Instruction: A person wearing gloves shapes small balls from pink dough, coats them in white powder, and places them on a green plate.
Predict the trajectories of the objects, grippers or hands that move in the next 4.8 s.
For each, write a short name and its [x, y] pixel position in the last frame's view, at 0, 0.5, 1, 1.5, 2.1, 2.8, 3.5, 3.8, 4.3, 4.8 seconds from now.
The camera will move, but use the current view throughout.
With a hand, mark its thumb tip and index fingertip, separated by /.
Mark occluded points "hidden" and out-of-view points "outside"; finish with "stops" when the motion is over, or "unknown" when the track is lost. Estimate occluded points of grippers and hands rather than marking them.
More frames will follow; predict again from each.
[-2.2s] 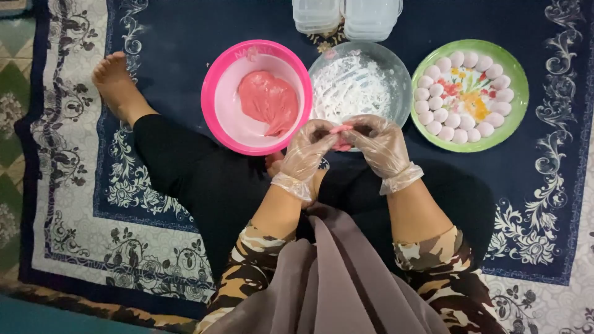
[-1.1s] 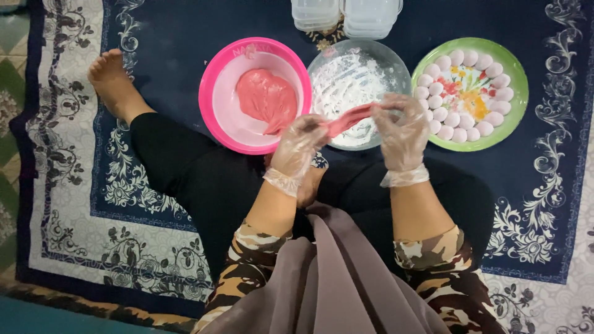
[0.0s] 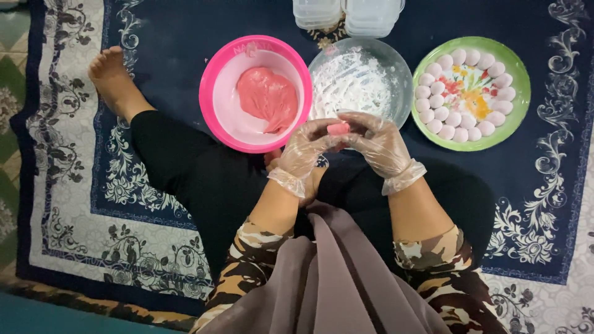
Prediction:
small piece of pink dough: [339, 130] [343, 125] [347, 117] [333, 118] [346, 117] [341, 129] [342, 123] [343, 121] [336, 127] [344, 131]
left hand: [342, 135]/[339, 118] [333, 127]/[328, 120] [311, 116]/[316, 114] [338, 126]/[333, 114] [328, 127]/[325, 112] [342, 133]/[337, 121] [326, 124]/[323, 116] [338, 129]/[334, 115] [328, 128]/[328, 117] [334, 137]/[335, 124]
right hand: [336, 140]/[341, 114] [350, 126]/[358, 118] [375, 111]/[381, 102] [337, 137]/[334, 129] [347, 123]/[356, 111] [334, 137]/[341, 120] [357, 118]/[368, 108] [345, 121]/[361, 115] [360, 124]/[362, 100] [337, 144]/[341, 117]

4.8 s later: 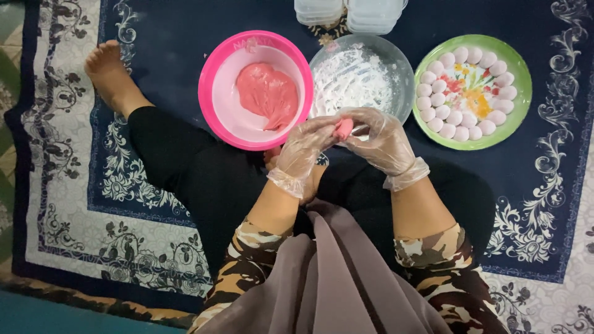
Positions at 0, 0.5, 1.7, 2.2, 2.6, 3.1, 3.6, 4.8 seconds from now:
left hand: [335, 135]/[335, 121] [338, 132]/[333, 121] [340, 132]/[334, 121] [348, 130]/[344, 118] [338, 134]/[335, 125] [333, 131]/[331, 124] [338, 130]/[336, 118] [342, 124]/[340, 126]
right hand: [338, 142]/[342, 114] [342, 144]/[341, 117] [342, 126]/[339, 118] [355, 120]/[343, 118] [337, 140]/[336, 120] [337, 149]/[340, 118] [333, 146]/[338, 106] [333, 141]/[336, 119]

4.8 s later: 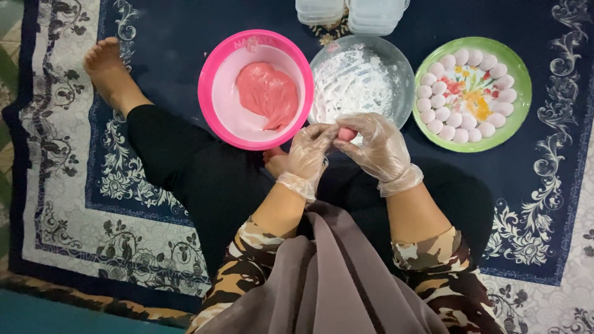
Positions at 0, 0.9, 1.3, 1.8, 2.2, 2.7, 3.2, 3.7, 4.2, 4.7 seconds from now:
small piece of pink dough: [346, 135] [345, 130] [354, 132] [355, 127] [349, 132] [347, 135] [344, 139] [323, 146] [324, 142] [325, 139]
left hand: [344, 125]/[341, 127] [334, 128]/[335, 125] [349, 137]/[343, 128] [348, 136]/[346, 126] [344, 134]/[343, 129] [341, 133]/[342, 130] [330, 127]/[340, 139] [306, 104]/[337, 93] [311, 110]/[332, 97] [298, 107]/[323, 95]
right hand: [335, 142]/[338, 120] [344, 147]/[345, 110] [340, 143]/[346, 116] [341, 134]/[347, 111] [337, 144]/[342, 120] [336, 144]/[341, 120] [334, 141]/[331, 124] [314, 156]/[318, 111] [289, 167]/[296, 116] [311, 145]/[319, 104]

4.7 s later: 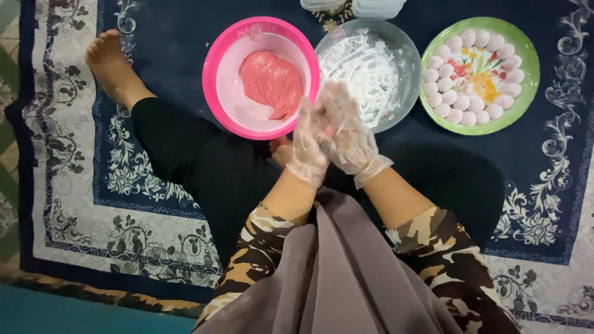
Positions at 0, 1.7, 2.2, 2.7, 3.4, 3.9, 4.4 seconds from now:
small piece of pink dough: [329, 131] hidden hidden [340, 133] hidden hidden hidden
left hand: [301, 99]/[326, 86] [315, 108]/[346, 96] [283, 105]/[313, 81] [319, 134]/[336, 87] [311, 124]/[341, 101] [335, 144]/[350, 118] [305, 102]/[343, 88]
right hand: [315, 137]/[322, 95] [298, 170]/[296, 107] [288, 192]/[285, 132] [299, 180]/[300, 123] [301, 191]/[286, 144] [325, 154]/[325, 94] [294, 201]/[283, 145]

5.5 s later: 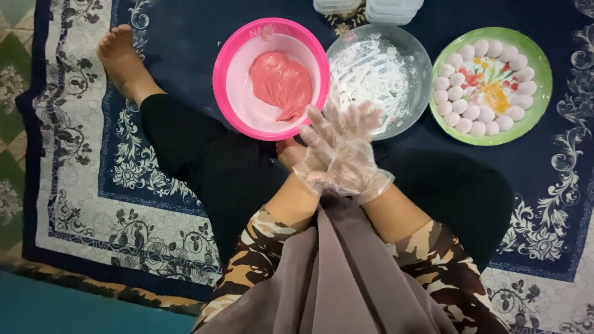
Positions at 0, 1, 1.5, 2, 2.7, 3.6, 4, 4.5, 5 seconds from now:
small piece of pink dough: hidden hidden [337, 134] [350, 120] [366, 103] [349, 108] [349, 108] [340, 106] hidden
left hand: [318, 125]/[340, 100] [335, 137]/[350, 102] [329, 115]/[339, 100] [353, 124]/[366, 104] [301, 108]/[318, 94] [279, 121]/[298, 99] [280, 120]/[298, 98] [285, 119]/[297, 97] [286, 115]/[298, 96]
right hand: [304, 183]/[298, 125] [320, 163]/[319, 108] [319, 144]/[332, 92] [365, 117]/[355, 82] [370, 104]/[368, 90] [379, 110]/[378, 103] [372, 105]/[365, 97] [344, 85]/[338, 86] [340, 107]/[321, 110]

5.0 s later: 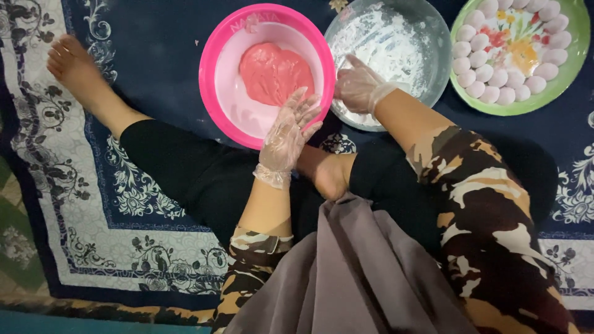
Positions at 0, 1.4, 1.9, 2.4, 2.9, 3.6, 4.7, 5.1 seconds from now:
right hand: [347, 92]/[326, 98] [387, 109]/[379, 95] [366, 112]/[363, 112] [370, 108]/[370, 103] [362, 94]/[351, 86] [362, 94]/[357, 78] [366, 88]/[361, 85] [371, 107]/[369, 90]

